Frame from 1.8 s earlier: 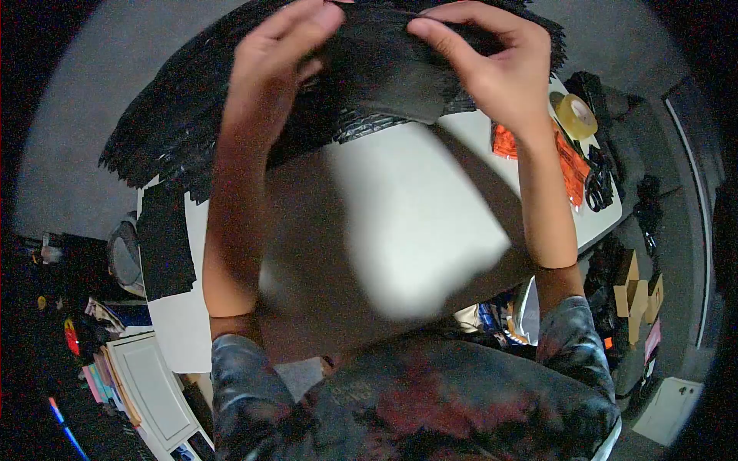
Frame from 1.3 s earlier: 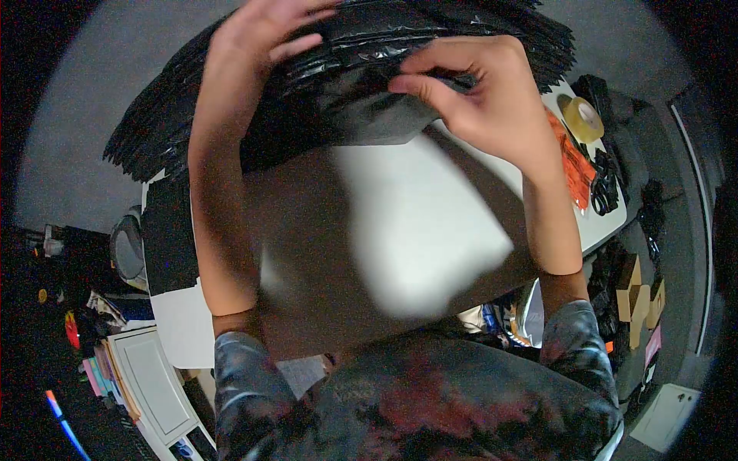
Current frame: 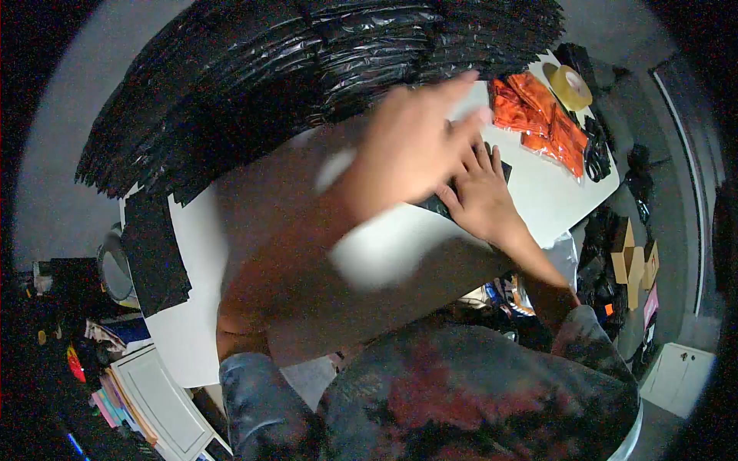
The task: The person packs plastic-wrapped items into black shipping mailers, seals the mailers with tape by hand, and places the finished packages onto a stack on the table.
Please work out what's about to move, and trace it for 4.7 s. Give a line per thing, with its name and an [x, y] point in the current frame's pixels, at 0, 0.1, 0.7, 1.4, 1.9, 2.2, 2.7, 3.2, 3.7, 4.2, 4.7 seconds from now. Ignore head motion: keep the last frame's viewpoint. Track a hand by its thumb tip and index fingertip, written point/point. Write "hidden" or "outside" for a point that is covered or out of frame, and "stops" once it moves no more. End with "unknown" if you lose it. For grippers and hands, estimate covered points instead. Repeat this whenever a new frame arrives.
black plastic shipping mailer: [447, 179] [433, 168] [440, 169] [453, 175] [462, 179] [468, 181] [455, 175] [438, 119] [414, 152] stops
left hand: [485, 116]/[468, 86] [512, 179]/[498, 123] [506, 203]/[498, 143] [501, 192]/[492, 144] [493, 195]/[478, 128] [455, 152]/[431, 92] [411, 173]/[385, 132] [395, 116]/[368, 108] [385, 127]/[360, 114] [384, 132]/[371, 96] [374, 123]/[374, 92]
right hand: [432, 185]/[446, 139] [436, 191]/[445, 136] [445, 188]/[447, 141] [467, 204]/[485, 156] [456, 206]/[491, 157] [471, 174]/[495, 141] [440, 139]/[447, 115] [458, 83]/[487, 99] [444, 126]/[455, 122] [413, 198]/[386, 152] [408, 193]/[387, 147]

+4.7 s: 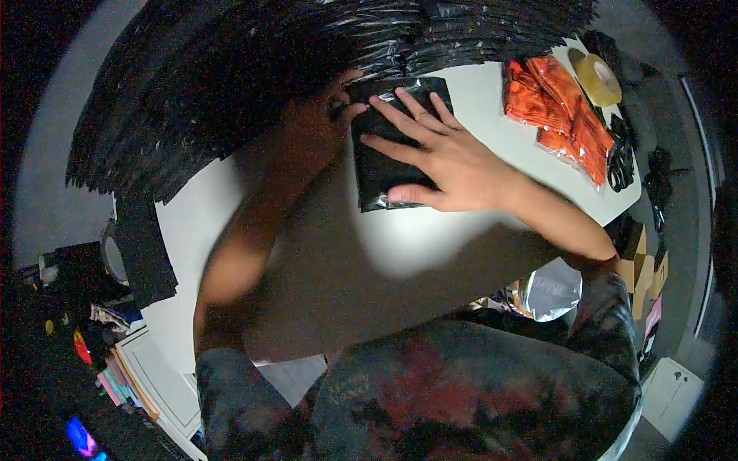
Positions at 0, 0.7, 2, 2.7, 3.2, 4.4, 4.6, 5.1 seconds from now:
black plastic shipping mailer: [401, 145] [417, 137] [433, 123] [435, 129] [401, 152] [403, 144] [406, 144] [392, 146]
left hand: [360, 110]/[359, 74] [372, 101]/[363, 64] [362, 86]/[323, 79] [364, 80]/[320, 77] [352, 220]/[355, 195] [372, 177]/[385, 131] [371, 177]/[384, 130] [369, 174]/[370, 117]
right hand: [393, 196]/[371, 142] [455, 110]/[476, 109] [492, 106]/[513, 116] [501, 82]/[512, 85] [468, 194]/[472, 183] [448, 169]/[476, 174] [447, 162]/[475, 163] [389, 169]/[379, 106]

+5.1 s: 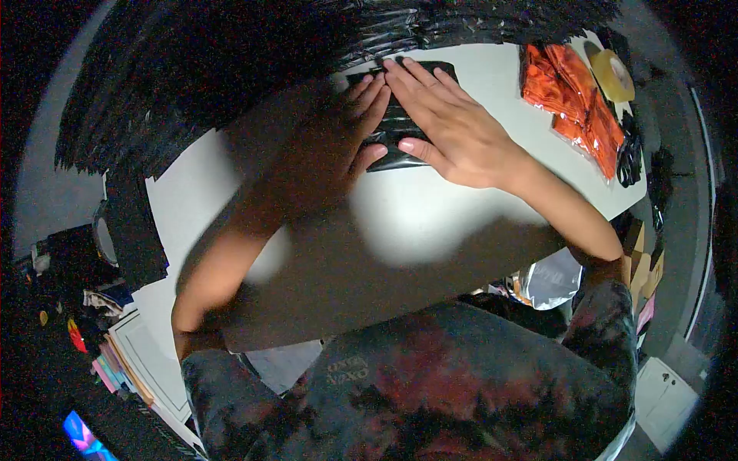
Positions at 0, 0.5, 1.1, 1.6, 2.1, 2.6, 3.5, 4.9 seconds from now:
black plastic shipping mailer: [406, 118] [405, 117] [407, 117] [285, 199] [246, 222] [245, 228] [391, 152] [462, 130]
strip of clear tape: hidden hidden hidden hidden hidden [276, 343] hidden [469, 78]
left hand: [379, 147]/[384, 86] [383, 139]/[381, 91] [378, 138]/[384, 101] [247, 230]/[252, 206] [190, 386]/[203, 373] [262, 345]/[283, 346] [391, 224]/[384, 174] [450, 160]/[456, 80]
right hand: [402, 142]/[395, 75] [400, 144]/[395, 81] [426, 133]/[403, 99] [319, 192]/[297, 200] [281, 208]/[264, 224] [275, 217]/[261, 225] [429, 176]/[411, 169] [483, 74]/[479, 70]

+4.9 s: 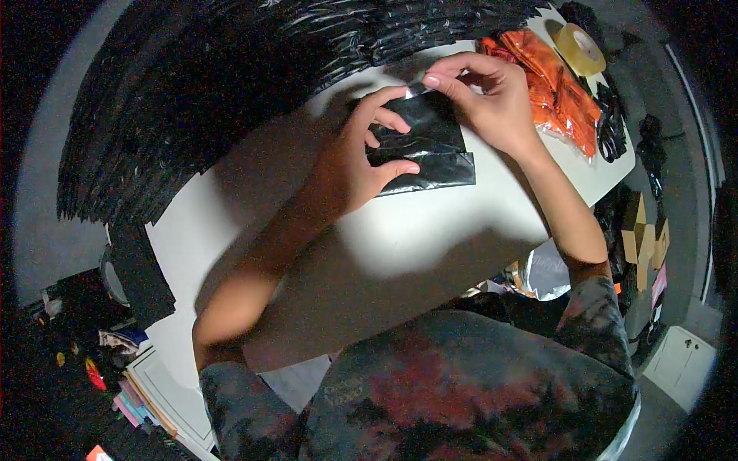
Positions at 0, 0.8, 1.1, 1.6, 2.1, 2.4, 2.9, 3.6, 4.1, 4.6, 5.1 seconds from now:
black plastic shipping mailer: [420, 141] [412, 141] [410, 140] [414, 142] [413, 141] [411, 140] [408, 141] stops
strip of clear tape: [416, 89] [422, 177] [422, 171] [410, 154] [407, 148] [409, 149] [407, 149] hidden hidden hidden hidden
left hand: [414, 172]/[404, 94] [406, 163]/[404, 125] [391, 162]/[397, 135] [379, 160]/[397, 137] [384, 161]/[400, 117] [380, 165]/[399, 161] [382, 167]/[396, 148] [381, 160]/[392, 115] [380, 158]/[393, 113] [379, 160]/[393, 106] [379, 159]/[383, 85]
right hand: [429, 81]/[425, 78] [424, 179]/[415, 176] [424, 163]/[416, 163] [421, 145]/[417, 142] [420, 144]/[417, 141] [418, 147]/[409, 138] [429, 140]/[422, 123] [430, 163]/[427, 160] [460, 172]/[451, 170] [437, 153]/[429, 151] [429, 136]/[421, 131]

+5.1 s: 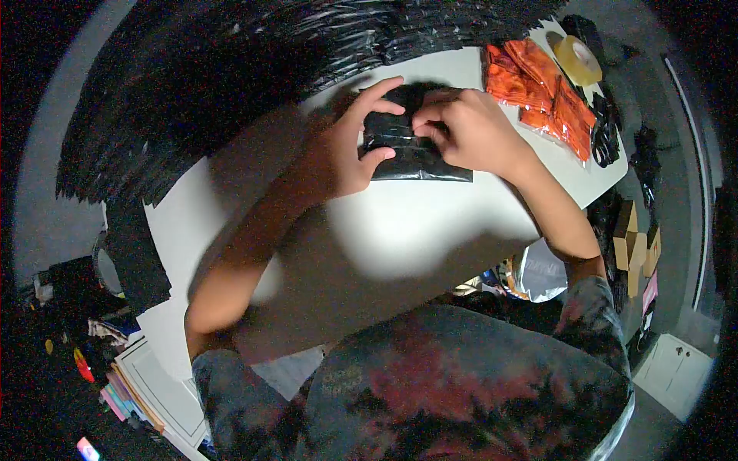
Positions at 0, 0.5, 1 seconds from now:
left hand: [387, 151]/[398, 81] [371, 112]/[372, 66] [354, 104]/[364, 71]
right hand: [435, 133]/[428, 128] [435, 173]/[436, 160] [407, 136]/[397, 88]

